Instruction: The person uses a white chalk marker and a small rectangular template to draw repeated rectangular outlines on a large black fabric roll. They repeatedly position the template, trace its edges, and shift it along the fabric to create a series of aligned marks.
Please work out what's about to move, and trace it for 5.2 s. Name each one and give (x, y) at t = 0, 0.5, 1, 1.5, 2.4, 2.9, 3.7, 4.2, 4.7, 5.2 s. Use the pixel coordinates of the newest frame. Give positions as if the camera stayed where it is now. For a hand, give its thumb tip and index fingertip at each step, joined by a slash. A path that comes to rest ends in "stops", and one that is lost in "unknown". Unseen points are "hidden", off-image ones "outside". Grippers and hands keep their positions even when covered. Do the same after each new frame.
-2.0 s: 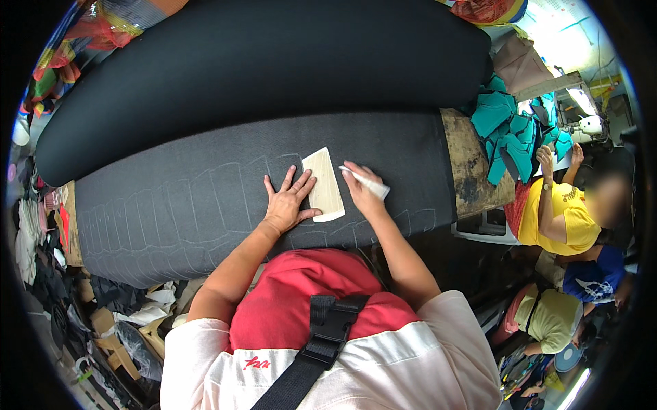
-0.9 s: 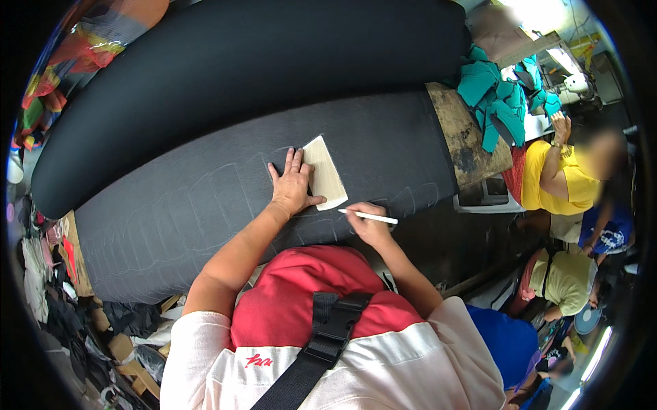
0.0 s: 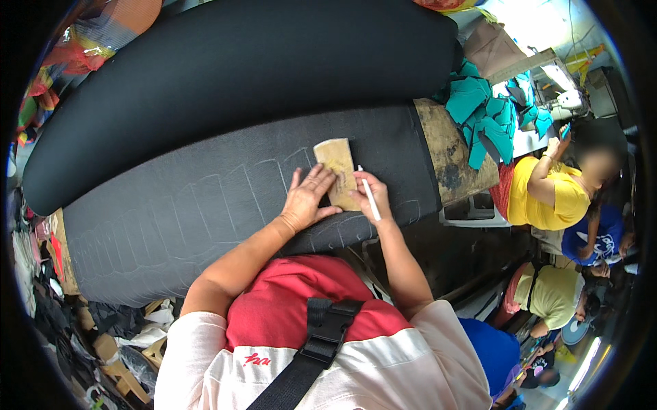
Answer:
white chalk marker: (370, 194) (381, 182) (382, 195) (383, 195) (383, 194) (382, 194) (362, 163) (360, 140) (360, 216) (404, 193)
right hand: (348, 192)/(350, 173) (374, 170)/(385, 160) (380, 184)/(392, 174) (382, 185)/(393, 175) (380, 185)/(393, 174) (381, 185)/(392, 174) (343, 155)/(343, 152) (340, 141)/(343, 143) (345, 214)/(346, 214) (388, 175)/(379, 177)

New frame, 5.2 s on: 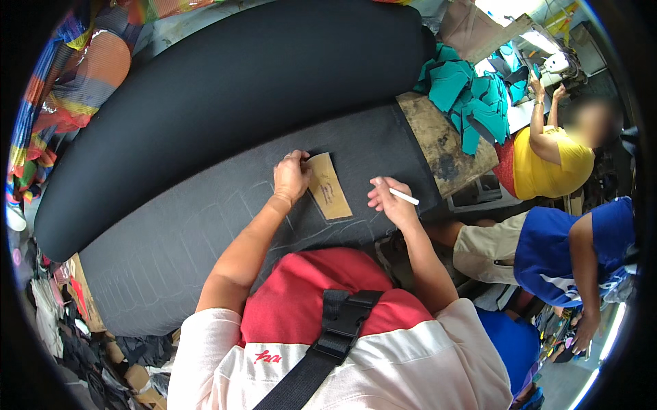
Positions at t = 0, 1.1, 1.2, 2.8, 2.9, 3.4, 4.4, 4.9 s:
small cardboard template: (327, 187) (356, 181) (356, 181) (378, 173) (377, 173) (375, 174) stops
white chalk marker: (397, 194) (372, 140) (373, 139) (412, 186) (412, 186) (388, 147) (426, 206) (431, 196)
left hand: (317, 175)/(312, 164) (355, 208)/(350, 176) (357, 207)/(352, 175) (378, 208)/(380, 175) (377, 208)/(378, 177) (378, 202)/(379, 176) unknown
right hand: (378, 179)/(371, 182) (349, 144)/(349, 145) (354, 141)/(353, 141) (399, 178)/(397, 170) (400, 177)/(397, 170) (365, 146)/(366, 145) (408, 201)/(409, 202) (418, 187)/(418, 184)

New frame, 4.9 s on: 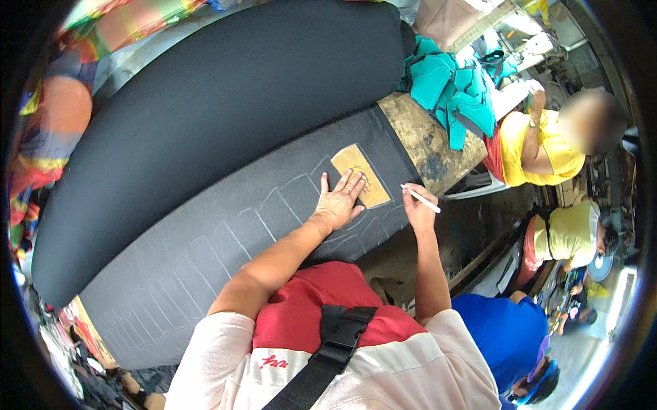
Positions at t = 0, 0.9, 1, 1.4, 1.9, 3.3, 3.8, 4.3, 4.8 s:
small cardboard template: (360, 176) (150, 332) (144, 339) (142, 348) (142, 347) (150, 297) stops
white chalk marker: (421, 199) (234, 261) (216, 276) (153, 302) (171, 285) (262, 238) (308, 235) (359, 197) (385, 176)
left hand: (361, 211)/(361, 181) (158, 313)/(149, 329) (148, 321)/(143, 336) (142, 327)/(142, 346) (143, 327)/(143, 346) (166, 288)/(151, 295) stops
right hand: (406, 191)/(406, 188) (220, 275)/(223, 273) (204, 289)/(206, 286) (145, 309)/(146, 305) (165, 296)/(169, 295) (251, 246)/(256, 248) (290, 222)/(293, 222) (337, 193)/(338, 193) (369, 172)/(373, 173)

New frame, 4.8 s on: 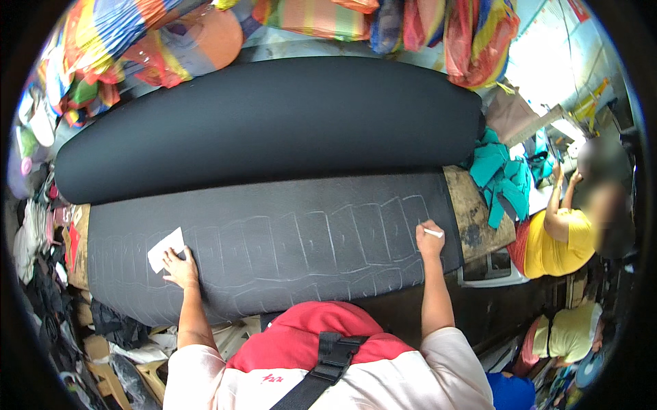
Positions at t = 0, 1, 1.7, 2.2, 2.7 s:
small cardboard template: (166, 250) (127, 251) (134, 301) (152, 332) (143, 334)
white chalk marker: (432, 232) (349, 299) (335, 326) (354, 332) (358, 310)
black fabric sheet on a roll: (269, 240) (263, 241) (272, 251) (275, 265) (249, 269)
left hand: (185, 248)/(168, 249) (132, 259)/(115, 249) (124, 283)/(135, 291) (144, 320)/(146, 326) (131, 328)/(137, 331)
right hand: (421, 224)/(423, 227) (343, 281)/(336, 296) (337, 312)/(340, 325) (352, 321)/(357, 334) (351, 292)/(364, 299)

